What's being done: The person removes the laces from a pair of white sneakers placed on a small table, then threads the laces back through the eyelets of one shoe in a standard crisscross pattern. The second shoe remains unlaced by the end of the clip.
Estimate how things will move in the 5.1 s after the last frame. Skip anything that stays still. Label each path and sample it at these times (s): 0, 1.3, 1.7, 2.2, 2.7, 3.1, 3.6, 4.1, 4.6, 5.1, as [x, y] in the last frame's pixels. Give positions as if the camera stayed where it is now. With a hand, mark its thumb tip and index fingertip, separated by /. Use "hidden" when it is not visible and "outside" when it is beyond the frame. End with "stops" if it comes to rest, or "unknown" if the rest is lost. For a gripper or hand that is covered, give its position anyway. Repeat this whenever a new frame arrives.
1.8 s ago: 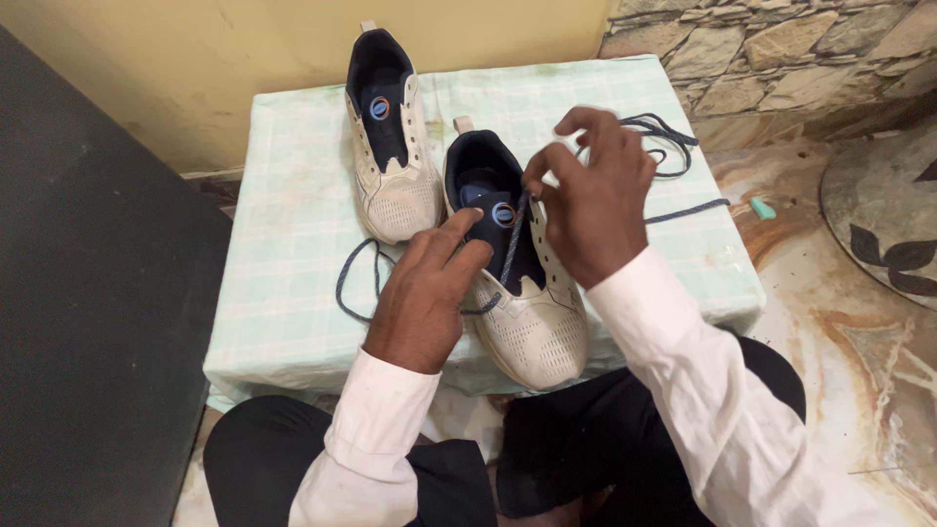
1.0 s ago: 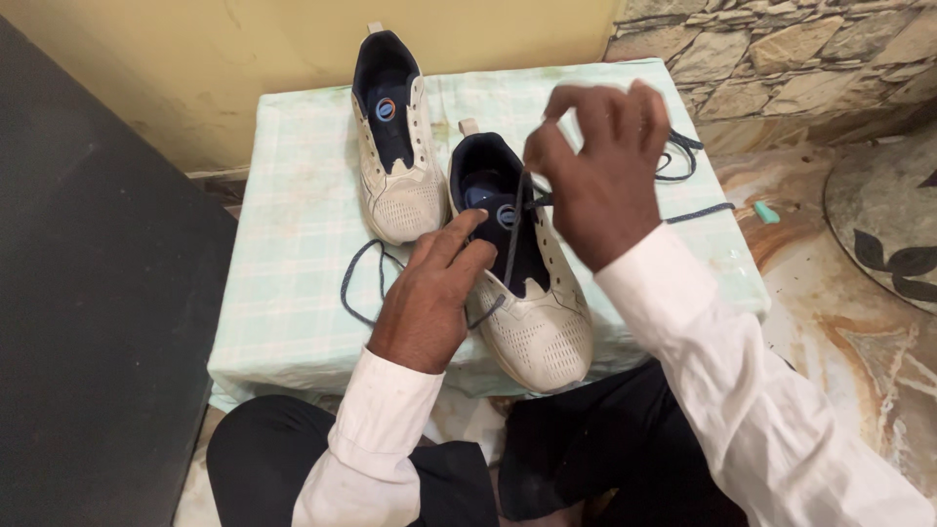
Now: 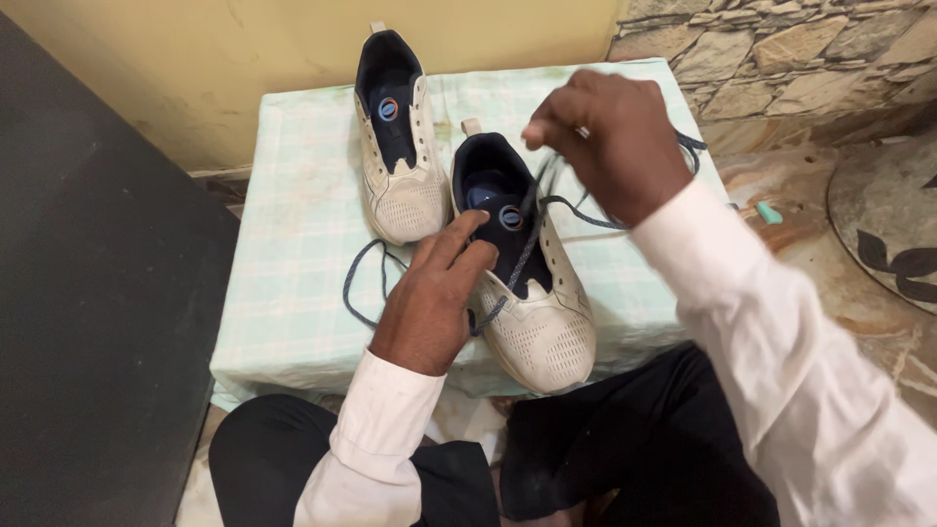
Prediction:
white sneaker with navy lining: [523, 269] [522, 268] [518, 267] [518, 280] [520, 269] [519, 278] [518, 269] [519, 271] [523, 268] [542, 274]
dark blue shoelace: [536, 212] [517, 253] [512, 228] [500, 237] [549, 205] [515, 300] [537, 198] [509, 258] [567, 200] [567, 213]
left hand: [453, 284]/[487, 256] [456, 280]/[485, 253] [450, 285]/[483, 257] [458, 279]/[484, 254] [456, 281]/[483, 255] [461, 276]/[485, 250] [456, 282]/[485, 256] [459, 279]/[484, 254] [459, 279]/[484, 256] [535, 236]/[530, 193]
right hand: [526, 132]/[541, 133] [517, 226]/[511, 221] [543, 161]/[530, 176] [516, 280]/[507, 269] [579, 112]/[562, 125] [517, 264]/[519, 266] [546, 148]/[542, 128] [529, 239]/[526, 247] [552, 112]/[554, 67] [573, 199]/[582, 193]

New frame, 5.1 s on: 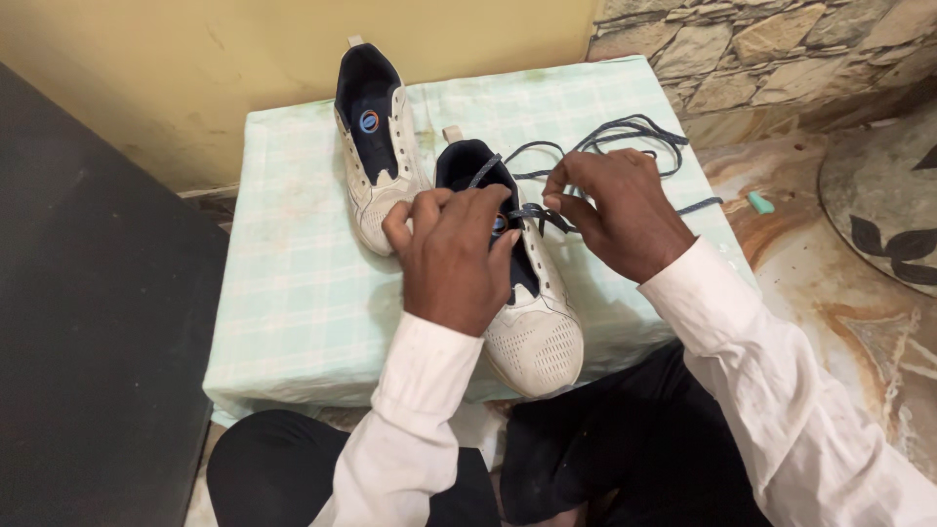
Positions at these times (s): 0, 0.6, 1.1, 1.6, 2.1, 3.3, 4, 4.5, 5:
white sneaker with navy lining: [520, 278] [527, 279] [501, 269] [501, 269] [501, 269] [512, 269] [480, 280] [494, 281] [491, 280]
dark blue shoelace: [542, 215] [550, 212] [510, 115] [397, 62] [430, 149] [543, 195] [534, 202] [518, 218] [531, 206]
left hand: [513, 240]/[504, 197] [531, 233]/[531, 207] [463, 150]/[467, 170] [323, 103]/[342, 123] [356, 111]/[359, 115] [467, 239]/[502, 210] [435, 245]/[477, 213] [488, 252]/[484, 220] [461, 269]/[460, 232]
right hand: [549, 201]/[558, 194] [555, 214]/[559, 183] [578, 126]/[571, 108] unknown

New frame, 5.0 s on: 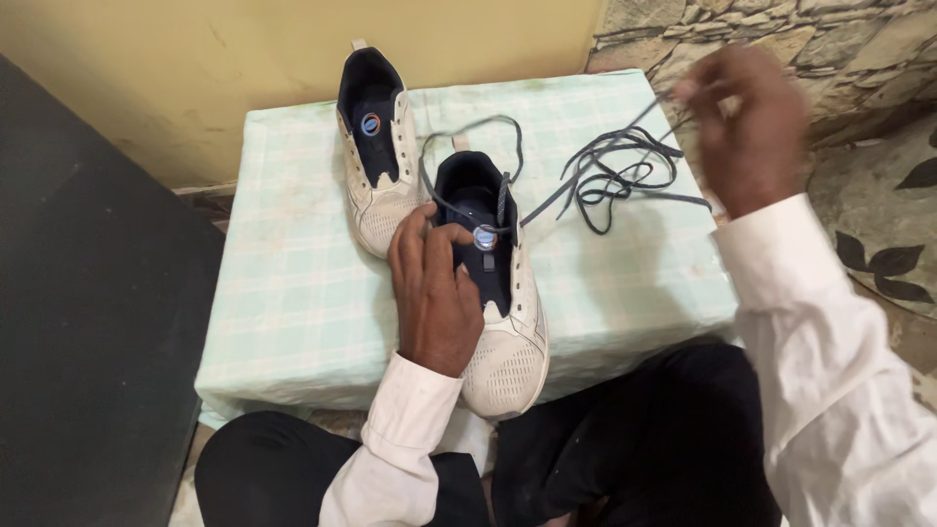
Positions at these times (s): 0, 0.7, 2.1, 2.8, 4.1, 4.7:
dark blue shoelace: [534, 214] [547, 201] [536, 226] [538, 226] [539, 225] [601, 216]
left hand: [463, 274]/[464, 237] [480, 292]/[461, 229] [443, 179]/[425, 162] [474, 196]/[457, 146] [494, 279]/[438, 200] [489, 279]/[439, 209]
right hand: [684, 87]/[698, 91] [609, 136]/[613, 143] [549, 269]/[533, 225] [554, 223]/[558, 225] [534, 237]/[541, 223] [627, 182]/[639, 151]

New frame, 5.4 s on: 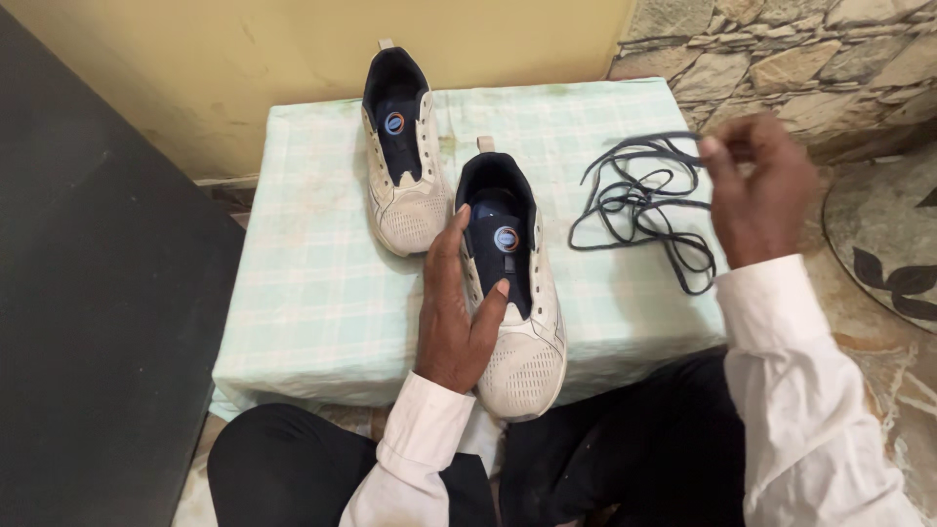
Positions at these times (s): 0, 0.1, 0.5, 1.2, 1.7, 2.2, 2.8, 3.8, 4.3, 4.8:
white sneaker with navy lining: [509, 287] [509, 286] [506, 283] [507, 268] [509, 147] [504, 124] [502, 116] [499, 130] stops
dark blue shoelace: [659, 227] [660, 230] [662, 226] [662, 226] [662, 226] [662, 226] [662, 226] [662, 226] [667, 229] [600, 253]
left hand: [501, 286]/[461, 212] [507, 281]/[454, 211] [527, 375]/[443, 282] [507, 375]/[463, 325] [511, 239]/[473, 208] [501, 205]/[470, 184] [502, 201]/[472, 181] [472, 279]/[460, 264] [474, 281]/[465, 268] [490, 305]/[505, 329]
right hand: [698, 144]/[707, 148] [701, 153]/[718, 146] [559, 352]/[580, 315] [551, 357]/[568, 313] [547, 228]/[565, 198] [535, 200]/[547, 175] [525, 210]/[549, 178] [537, 225]/[560, 199] [602, 213]/[595, 203] [545, 319]/[521, 286]

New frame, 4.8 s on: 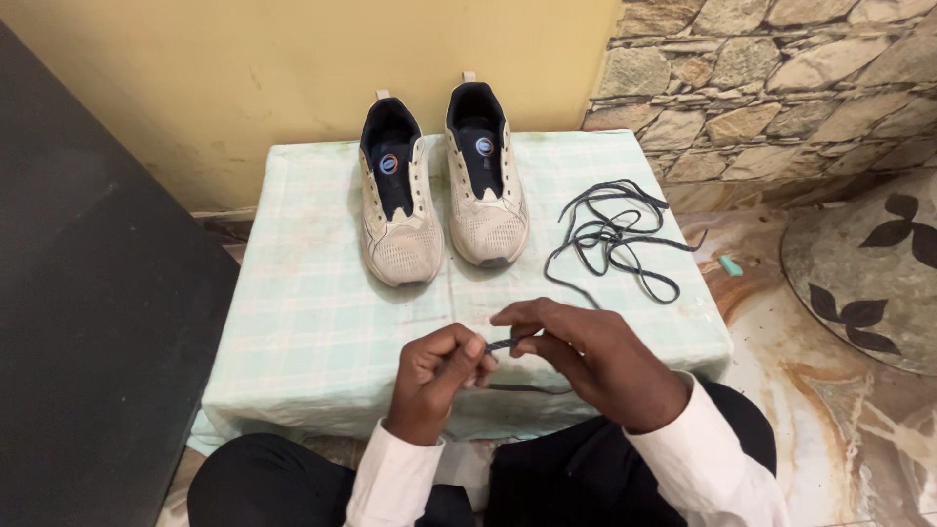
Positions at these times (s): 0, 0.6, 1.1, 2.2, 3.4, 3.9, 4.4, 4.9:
dark blue shoelace: [578, 290] [505, 324] [426, 343] [560, 319] [539, 359] [554, 372] [586, 347] [566, 250]
left hand: [476, 338]/[490, 361] [301, 341]/[302, 369] [64, 329]/[110, 407] [243, 376]/[252, 416] [482, 396]/[456, 423] [444, 414]/[432, 424] [374, 400]/[373, 412] [303, 377]/[312, 382]
right hand: [528, 350]/[505, 319] [647, 308]/[654, 303] [686, 296]/[685, 284] [758, 277]/[759, 280] [505, 441]/[500, 438] [595, 368]/[596, 352] [691, 322]/[700, 304] [720, 166]/[720, 165]

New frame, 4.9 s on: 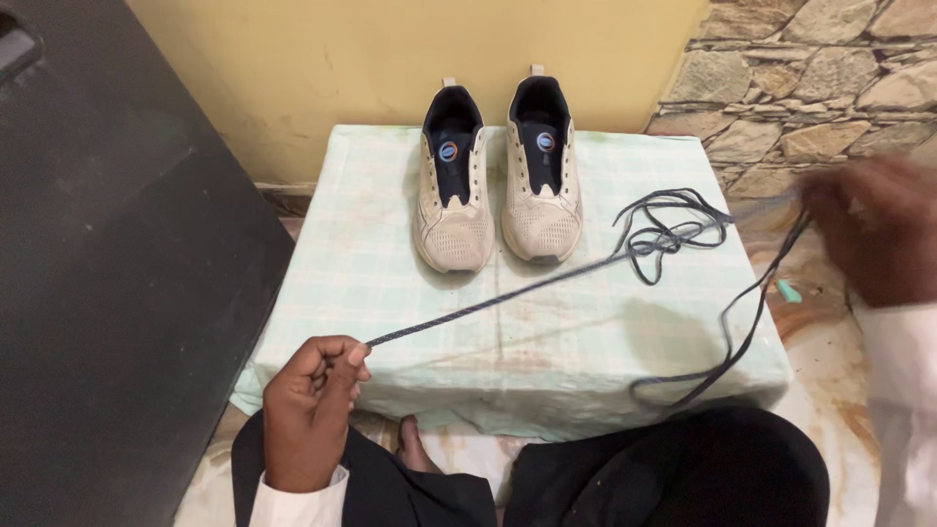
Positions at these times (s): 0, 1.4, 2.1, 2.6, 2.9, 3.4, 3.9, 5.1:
white sneaker with navy lining: [454, 181] [454, 181] [465, 172] [471, 182] [481, 281] [495, 322] stops
dark blue shoelace: [630, 256] [665, 273] [669, 278] [663, 279] [660, 284] [665, 290] stops
left hand: [359, 349]/[365, 356] [467, 351]/[465, 342] [442, 243]/[419, 232] [462, 253]/[434, 235] [478, 384]/[440, 345] [486, 423]/[439, 378] [489, 346]/[491, 329] [521, 347]/[521, 340]
right hand: [808, 186]/[808, 185] [590, 334]/[586, 333] [508, 251]/[509, 262] [528, 269]/[527, 278] [567, 403]/[562, 413] [596, 424]/[583, 411] [570, 368]/[567, 368] [550, 352]/[557, 343]

